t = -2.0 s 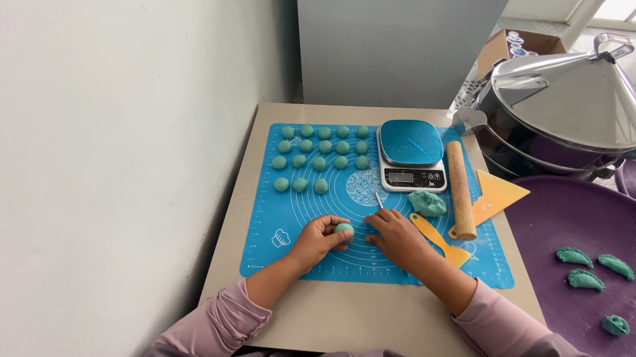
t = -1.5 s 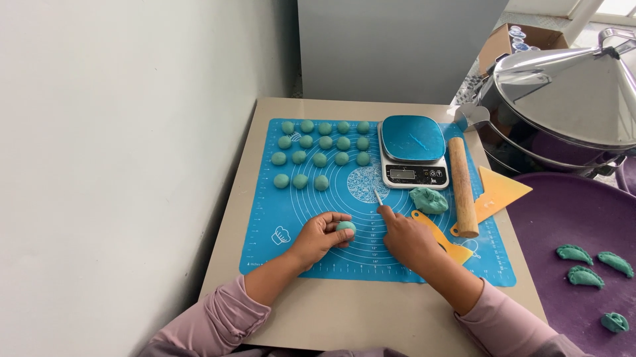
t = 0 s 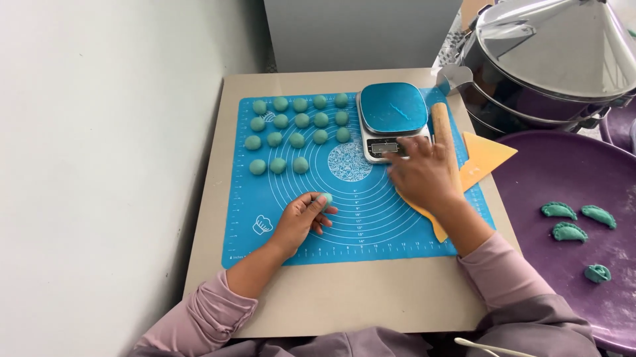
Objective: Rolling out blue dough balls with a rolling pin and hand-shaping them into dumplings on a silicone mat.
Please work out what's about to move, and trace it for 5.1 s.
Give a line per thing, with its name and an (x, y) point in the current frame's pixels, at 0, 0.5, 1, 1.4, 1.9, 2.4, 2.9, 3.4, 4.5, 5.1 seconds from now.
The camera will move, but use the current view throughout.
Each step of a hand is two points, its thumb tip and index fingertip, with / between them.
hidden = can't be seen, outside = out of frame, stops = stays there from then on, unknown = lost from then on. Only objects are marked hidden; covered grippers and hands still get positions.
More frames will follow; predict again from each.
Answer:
blue-green dough ball: (324, 200) (325, 201) (313, 192) (305, 193) (314, 194) (321, 192) (316, 193) (314, 188) (315, 192) (320, 190)
left hand: (322, 196)/(329, 197) (329, 200)/(330, 194) (300, 187)/(329, 189) (290, 184)/(322, 189) (303, 188)/(320, 186) (313, 191)/(318, 179) (315, 190)/(322, 181) (309, 186)/(315, 174) (314, 190)/(319, 179) (316, 191)/(324, 182)
right hand: (393, 168)/(387, 158) (331, 166)/(355, 132) (316, 236)/(311, 179) (317, 243)/(308, 188) (342, 178)/(347, 148) (339, 175)/(346, 159) (325, 237)/(311, 188) (331, 229)/(318, 185) (324, 233)/(313, 185) (335, 226)/(323, 182)

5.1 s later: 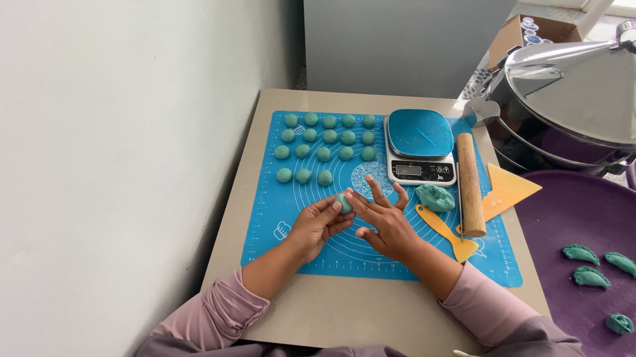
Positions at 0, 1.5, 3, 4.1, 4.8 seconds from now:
blue-green dough ball: (343, 203) (341, 203) (362, 236) hidden (366, 235)
wooden rolling pin: (470, 184) (470, 184) (470, 185) (372, 224) (361, 223)
left hand: (340, 203)/(347, 196) (341, 205)/(345, 197) (362, 245)/(367, 226) (359, 232)/(354, 201) (336, 211)/(322, 217)
right hand: (355, 239)/(347, 195) (357, 243)/(348, 203) (459, 174)/(475, 154) (361, 233)/(351, 214) (374, 239)/(379, 221)

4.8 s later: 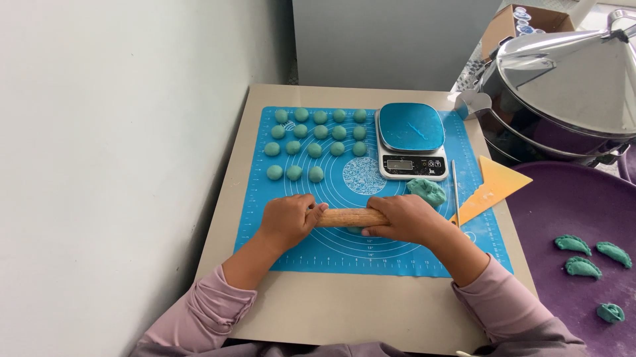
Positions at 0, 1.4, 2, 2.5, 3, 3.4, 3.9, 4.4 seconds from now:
blue-green dough ball: (354, 230) (354, 230) (354, 230) (354, 230) (362, 225) (363, 219) (360, 207) (358, 208)
wooden rolling pin: (352, 217) (355, 211) (356, 225) (357, 214) (396, 181) stops
left hand: (326, 205)/(313, 212) (330, 194)/(321, 154) (342, 216)/(325, 177) (343, 155)/(342, 145) (366, 224)/(367, 208) (367, 215)/(369, 207) (361, 217)/(364, 189) (363, 218)/(360, 196)
right hand: (365, 233)/(370, 215) (361, 192)/(366, 164) (361, 227)/(365, 190) (372, 224)/(362, 198) (406, 191)/(387, 189) (412, 185)/(395, 179) (408, 185)/(392, 183) (404, 186)/(389, 184)

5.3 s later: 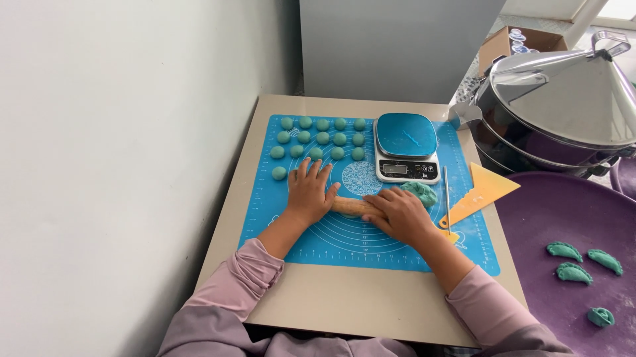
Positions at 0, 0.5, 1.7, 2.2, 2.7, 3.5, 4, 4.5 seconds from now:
wooden rolling pin: (354, 207) (357, 202) (355, 210) (355, 207) (354, 220) (355, 207) (363, 206) (390, 185)
left hand: (337, 184)/(329, 167) (338, 178)/(326, 157) (341, 193)/(326, 162) (344, 188)/(327, 158) (346, 223)/(334, 185) (349, 190)/(332, 158) (308, 190)/(311, 167) (357, 202)/(358, 188)
right hand: (365, 217)/(366, 199) (366, 188)/(369, 169) (362, 200)/(367, 177) (360, 188)/(370, 163) (361, 220)/(365, 192) (361, 188)/(370, 166) (376, 224)/(384, 206) (391, 197)/(387, 206)

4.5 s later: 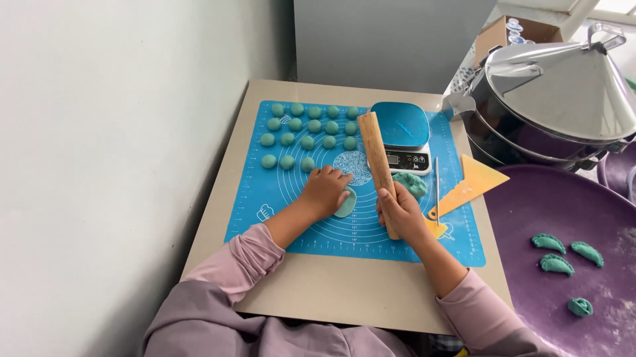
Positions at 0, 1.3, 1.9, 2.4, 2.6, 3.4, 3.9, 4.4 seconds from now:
wooden rolling pin: (382, 176) (378, 178) (349, 205) (349, 206) (347, 195) (344, 208) (346, 201) (359, 199)
left hand: (348, 192)/(350, 177) (344, 196)/(346, 184) (333, 180)/(327, 157) (335, 186)/(325, 159) (339, 171)/(323, 143) (333, 198)/(325, 167) (338, 184)/(328, 156) (299, 193)/(307, 173)
right hand: (381, 188)/(378, 197) (376, 193)/(374, 195) (357, 207)/(362, 192) (356, 198)/(363, 175) (355, 175)/(364, 154) (350, 205)/(361, 177) (347, 188)/(359, 167) (365, 215)/(373, 199)

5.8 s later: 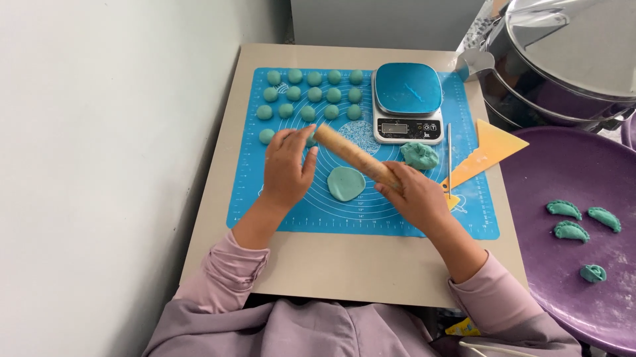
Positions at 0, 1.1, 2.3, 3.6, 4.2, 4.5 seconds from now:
wooden rolling pin: (370, 167) (358, 179) (386, 148) (353, 182) (355, 181) (357, 175)
left hand: (311, 147)/(314, 126) (341, 163)/(328, 135) (350, 173)/(353, 170) (338, 183)/(322, 149) (341, 182)/(327, 150) (346, 173)/(332, 137)
right hand: (379, 185)/(385, 163) (361, 193)/(378, 175) (393, 173)/(395, 166) (356, 206)/(374, 172) (351, 211)/(368, 170) (355, 192)/(371, 153)

